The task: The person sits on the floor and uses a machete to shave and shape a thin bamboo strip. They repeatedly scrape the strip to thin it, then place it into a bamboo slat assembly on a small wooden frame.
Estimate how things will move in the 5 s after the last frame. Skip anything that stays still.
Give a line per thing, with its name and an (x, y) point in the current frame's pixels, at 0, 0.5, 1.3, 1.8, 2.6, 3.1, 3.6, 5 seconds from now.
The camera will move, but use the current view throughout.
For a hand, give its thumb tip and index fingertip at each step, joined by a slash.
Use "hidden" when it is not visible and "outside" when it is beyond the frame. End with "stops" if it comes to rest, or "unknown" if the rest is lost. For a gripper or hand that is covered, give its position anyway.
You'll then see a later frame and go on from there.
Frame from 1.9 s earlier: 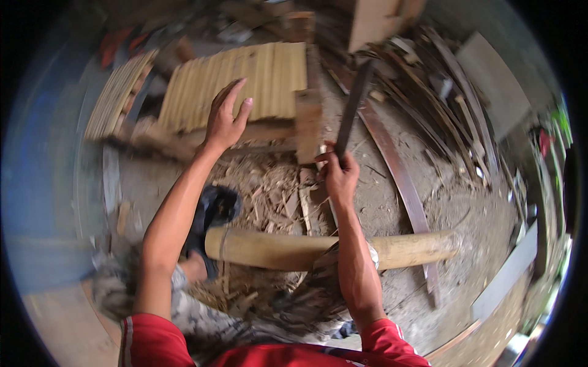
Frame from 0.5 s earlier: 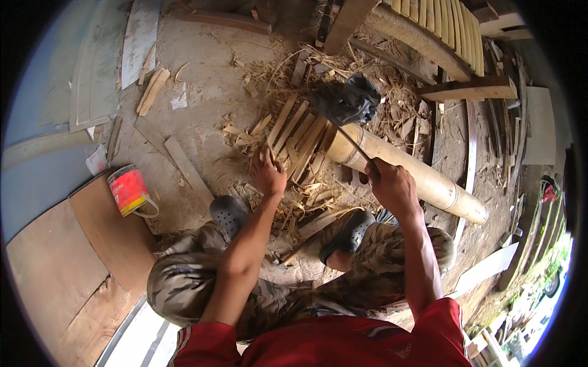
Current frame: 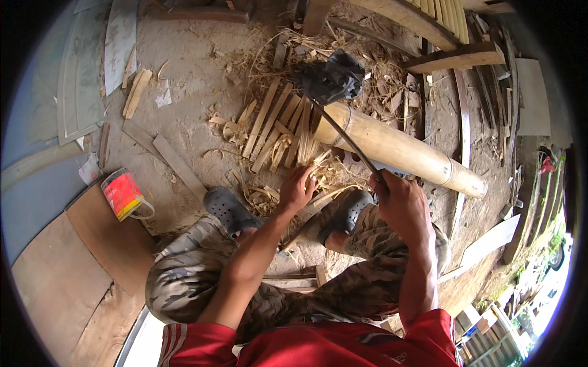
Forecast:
machete: (350, 142) (367, 183) (319, 208) (272, 208) (224, 200) (228, 195) (228, 203) (224, 198)
thin bamboo strip: (304, 139) (304, 141) (220, 216) (215, 215) (218, 220) (220, 218) (225, 219) (220, 215)
left hand: (312, 178)/(311, 164) (302, 162)/(292, 161) (204, 219)/(204, 215) (205, 219)/(206, 204) (212, 220)/(218, 213) (210, 221)/(217, 210) (214, 220)/(221, 210) (209, 216)/(217, 206)
right hand: (378, 183)/(383, 185) (388, 224)/(393, 227) (344, 235)/(349, 226) (285, 231)/(285, 225) (242, 235)/(247, 229) (242, 231)/(247, 227) stops

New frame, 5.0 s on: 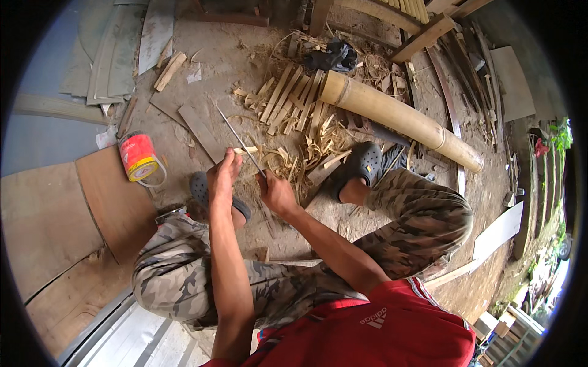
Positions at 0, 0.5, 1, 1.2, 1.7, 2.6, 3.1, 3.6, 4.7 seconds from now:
machete: (244, 147) (244, 153) (249, 140) (245, 145) (238, 156) (247, 139) (246, 148) (237, 155) (260, 155)
left hand: (231, 149)/(236, 154) (226, 147)/(232, 151) (228, 147)/(233, 150) (224, 148)/(230, 151) (223, 150)/(231, 153) (229, 146)/(231, 150) (224, 144)/(229, 147) (223, 147)/(232, 151) (245, 147)/(245, 151)

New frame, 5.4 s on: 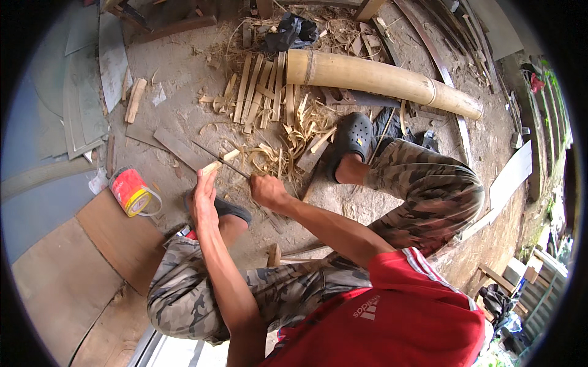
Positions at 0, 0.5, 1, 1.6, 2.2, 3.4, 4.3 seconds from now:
machete: (228, 165) (221, 170) (203, 175) (221, 174) (237, 170) (222, 175) (222, 178)
left hand: (198, 171)/(209, 170) (193, 174)/(205, 171) (190, 175)/(201, 171) (189, 176)/(200, 171) (207, 167)/(215, 168) (194, 168)/(204, 167) (198, 185)/(206, 181)

